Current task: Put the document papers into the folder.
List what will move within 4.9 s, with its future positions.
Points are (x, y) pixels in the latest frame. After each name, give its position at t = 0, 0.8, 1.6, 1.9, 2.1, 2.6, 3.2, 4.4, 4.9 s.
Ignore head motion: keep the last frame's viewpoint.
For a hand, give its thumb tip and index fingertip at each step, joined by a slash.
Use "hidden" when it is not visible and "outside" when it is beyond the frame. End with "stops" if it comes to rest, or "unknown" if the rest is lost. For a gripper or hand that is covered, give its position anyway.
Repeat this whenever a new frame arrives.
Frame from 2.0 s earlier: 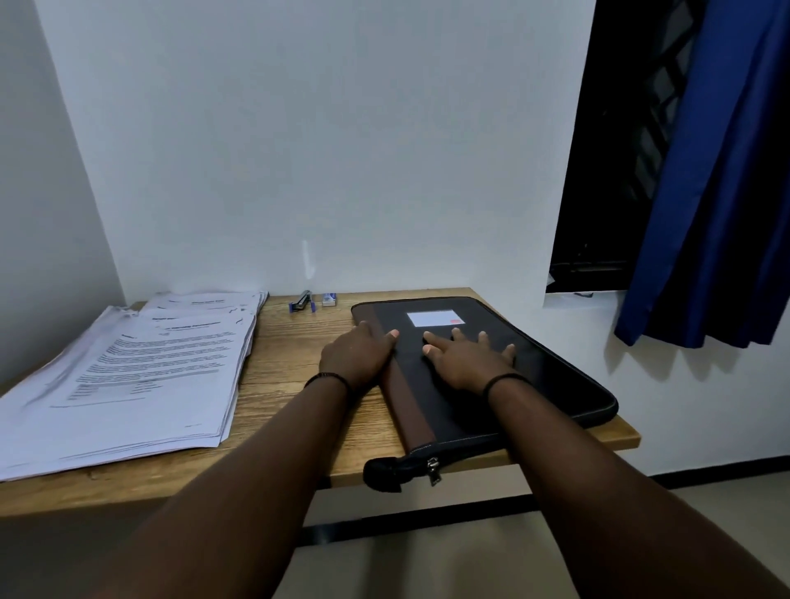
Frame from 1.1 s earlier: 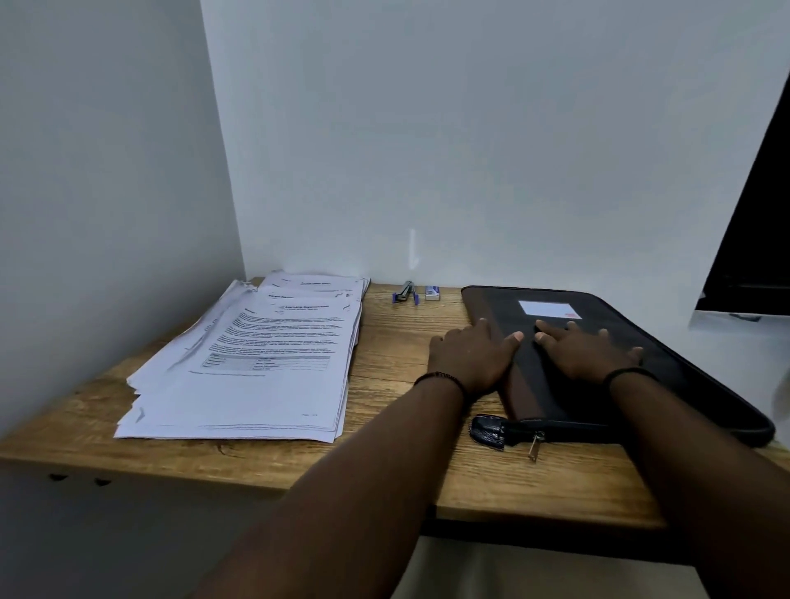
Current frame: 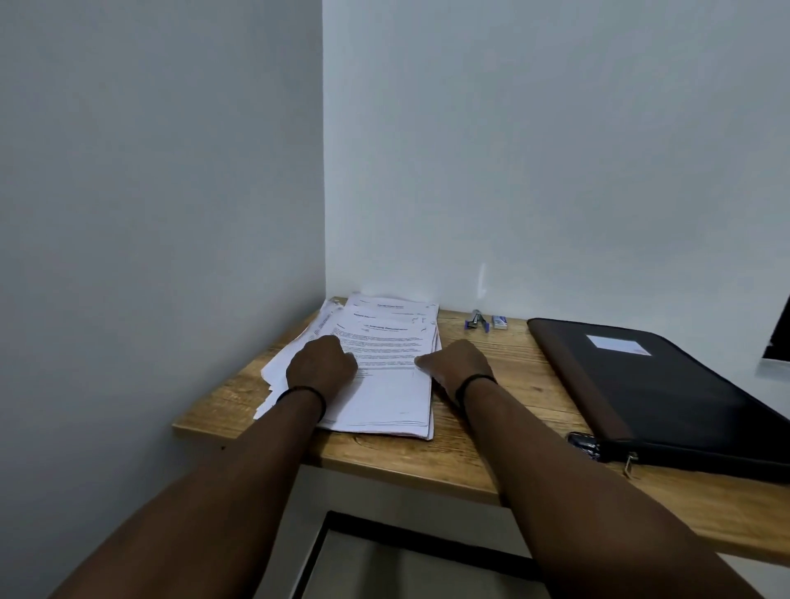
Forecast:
internship documentation paper stack: (377, 368) (390, 336) (501, 301) (501, 294) (508, 291) (593, 386) (587, 419) (575, 373) (586, 382)
left hand: (342, 350)/(341, 360) (353, 309)/(311, 311) (463, 273)/(463, 266) (465, 274)/(467, 267) (473, 280)/(474, 275) (480, 329)/(480, 331) (474, 358)/(469, 362) (464, 342)/(479, 338) (460, 334)/(473, 343)
right hand: (421, 362)/(430, 366) (450, 339)/(443, 329) (538, 293)/(540, 281) (535, 297)/(540, 282) (542, 298)/(544, 283) (610, 355)/(611, 343) (511, 338)/(511, 348) (484, 349)/(490, 364) (521, 331)/(515, 304)

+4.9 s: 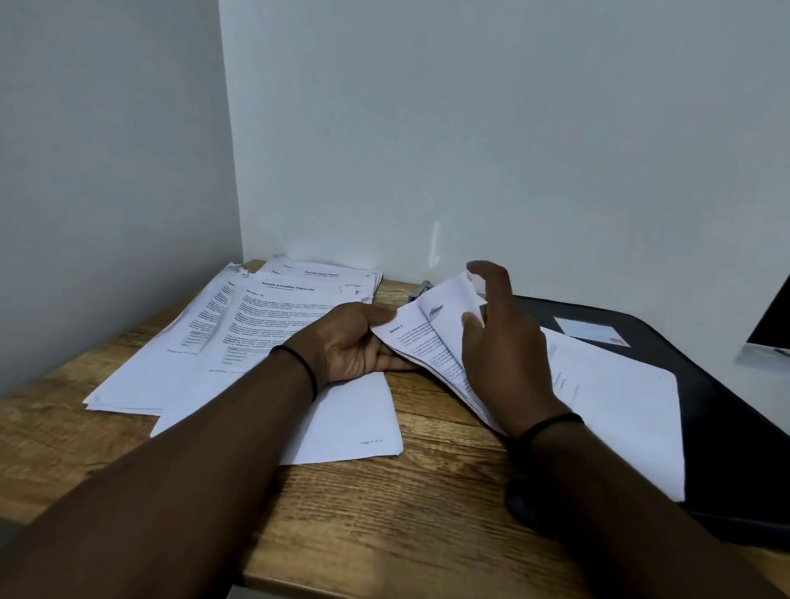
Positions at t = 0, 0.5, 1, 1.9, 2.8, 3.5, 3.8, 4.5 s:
internship documentation paper stack: (549, 383) (552, 382) (552, 379) (557, 378) (562, 383) stops
left hand: (393, 315)/(412, 325) (394, 294)/(420, 322) (394, 313)/(413, 321) (397, 317)/(416, 323) (396, 321)/(414, 325) (400, 316)/(419, 329) (396, 322)/(416, 321) (397, 323)/(417, 326)
right hand: (469, 315)/(462, 278) (422, 340)/(429, 358) (471, 311)/(450, 295) (477, 312)/(456, 294) (492, 306)/(473, 282) (443, 319)/(447, 301) (493, 306)/(472, 290) (422, 336)/(447, 346)

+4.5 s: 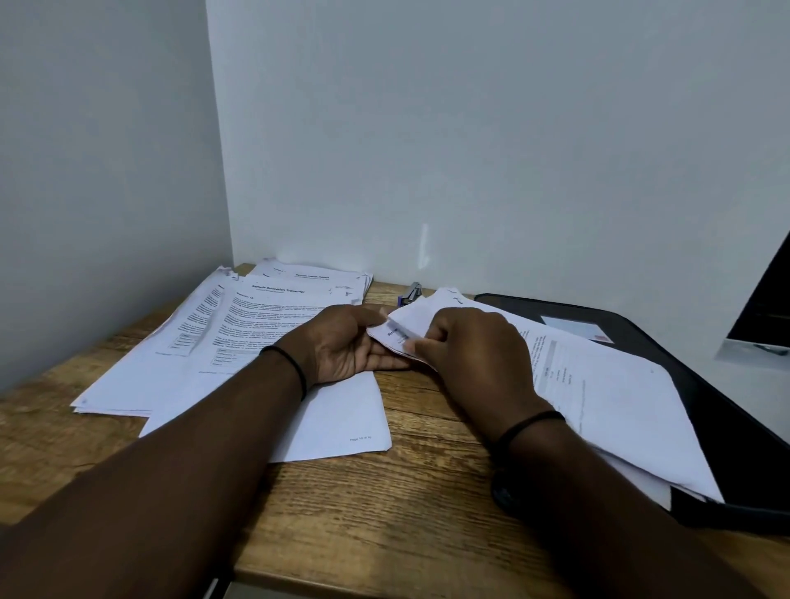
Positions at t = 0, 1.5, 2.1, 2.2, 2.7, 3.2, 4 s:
internship documentation paper stack: (552, 379) (559, 379) (559, 379) (558, 378) (557, 378) (570, 381) (571, 386)
left hand: (386, 324)/(406, 326) (388, 329)/(405, 330) (388, 325)/(409, 332) (387, 328)/(407, 332) (391, 324)/(409, 330) (389, 304)/(412, 328) (414, 320)/(427, 329)
right hand: (410, 335)/(434, 345) (465, 307)/(445, 296) (408, 339)/(438, 354) (430, 319)/(439, 323) (407, 335)/(416, 325) (439, 322)/(441, 320) (439, 332)/(424, 316)

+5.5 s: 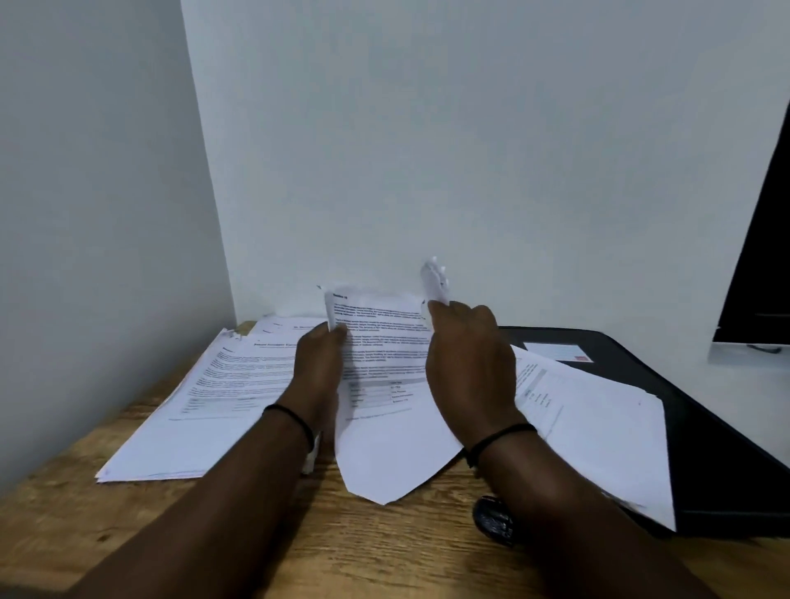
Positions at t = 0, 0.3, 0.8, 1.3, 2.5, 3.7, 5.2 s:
internship documentation paper stack: (549, 408) (488, 386) (418, 356) (388, 297) (380, 347) (380, 337) (372, 421)
left hand: (345, 326)/(359, 327) (347, 277)/(380, 276) (335, 256)/(344, 241) (294, 139)/(325, 139) (286, 216)/(306, 261) (269, 155)/(289, 191) (304, 255)/(287, 284)
right hand: (453, 339)/(435, 311) (383, 277)/(383, 252) (396, 244)/(383, 227) (445, 186)/(458, 174) (428, 264)/(438, 254) (398, 125)/(426, 82) (443, 272)/(456, 290)

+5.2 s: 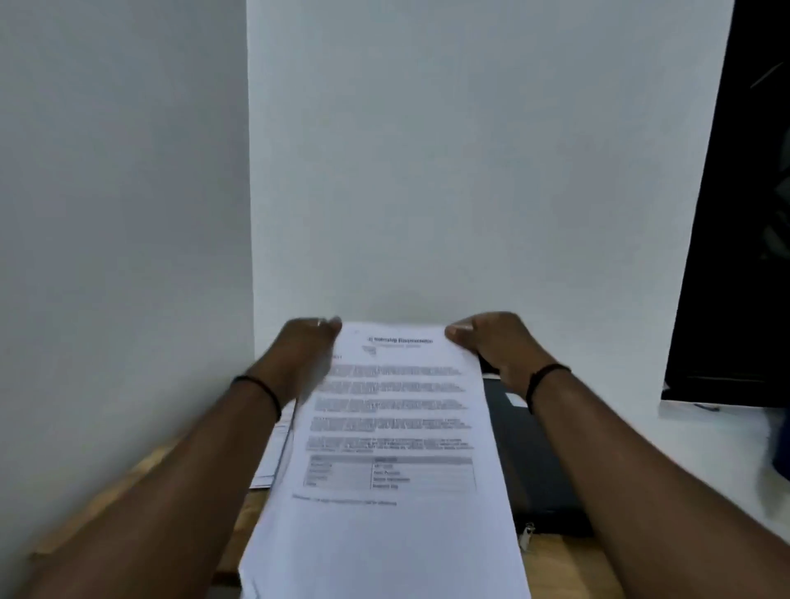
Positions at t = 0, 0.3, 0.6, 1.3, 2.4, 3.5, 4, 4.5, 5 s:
internship documentation paper stack: (393, 445) (390, 499) (400, 496) (401, 505) (402, 511) (399, 509) (396, 504) (392, 504) (385, 487)
small blue and silver stapler: hidden (405, 382) (405, 382) hidden (417, 394) (405, 412) (433, 383) (419, 410) hidden
left hand: (346, 318)/(335, 339) (377, 389)/(365, 389) (415, 415)/(403, 418) (411, 431)/(403, 434) (401, 426)/(400, 426) (410, 408)/(394, 424) (415, 408)/(403, 429) (412, 430)/(402, 434) (401, 398)/(392, 404)
right hand: (447, 335)/(455, 349) (434, 407)/(443, 418) (433, 411)/(436, 418) (385, 380)/(404, 381) (416, 395)/(418, 405) (404, 413)/(420, 428) (428, 383)/(430, 393) (423, 404)/(445, 414) (439, 379)/(457, 411)

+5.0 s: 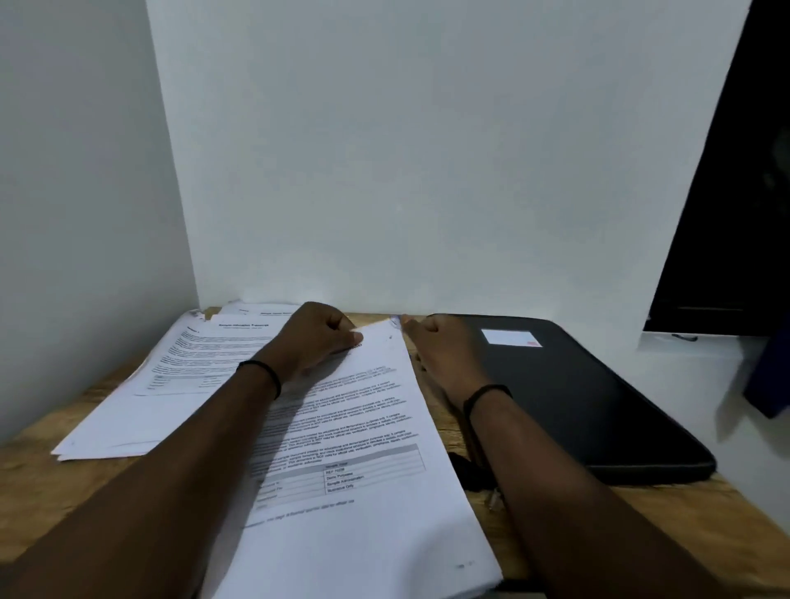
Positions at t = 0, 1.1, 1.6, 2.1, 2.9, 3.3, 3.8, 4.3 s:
internship documentation paper stack: (339, 438) (542, 384) stops
education transcript paper stack: (185, 377) (185, 377) (185, 377) (222, 379) (270, 266) (290, 303) (291, 308) (403, 312)
left hand: (359, 338)/(347, 346) (458, 336)/(448, 356) (323, 327)/(308, 347) (154, 374)/(138, 379) (194, 264)/(209, 262) (220, 232)/(234, 230) (215, 231)/(226, 235) (288, 224)/(300, 239)
right hand: (403, 315)/(423, 351) (563, 331)/(582, 340) (423, 331)/(429, 342) (296, 375)/(301, 387) (312, 250)/(321, 238) (323, 266)/(345, 240) (327, 312)/(340, 293) (431, 268)/(436, 259)

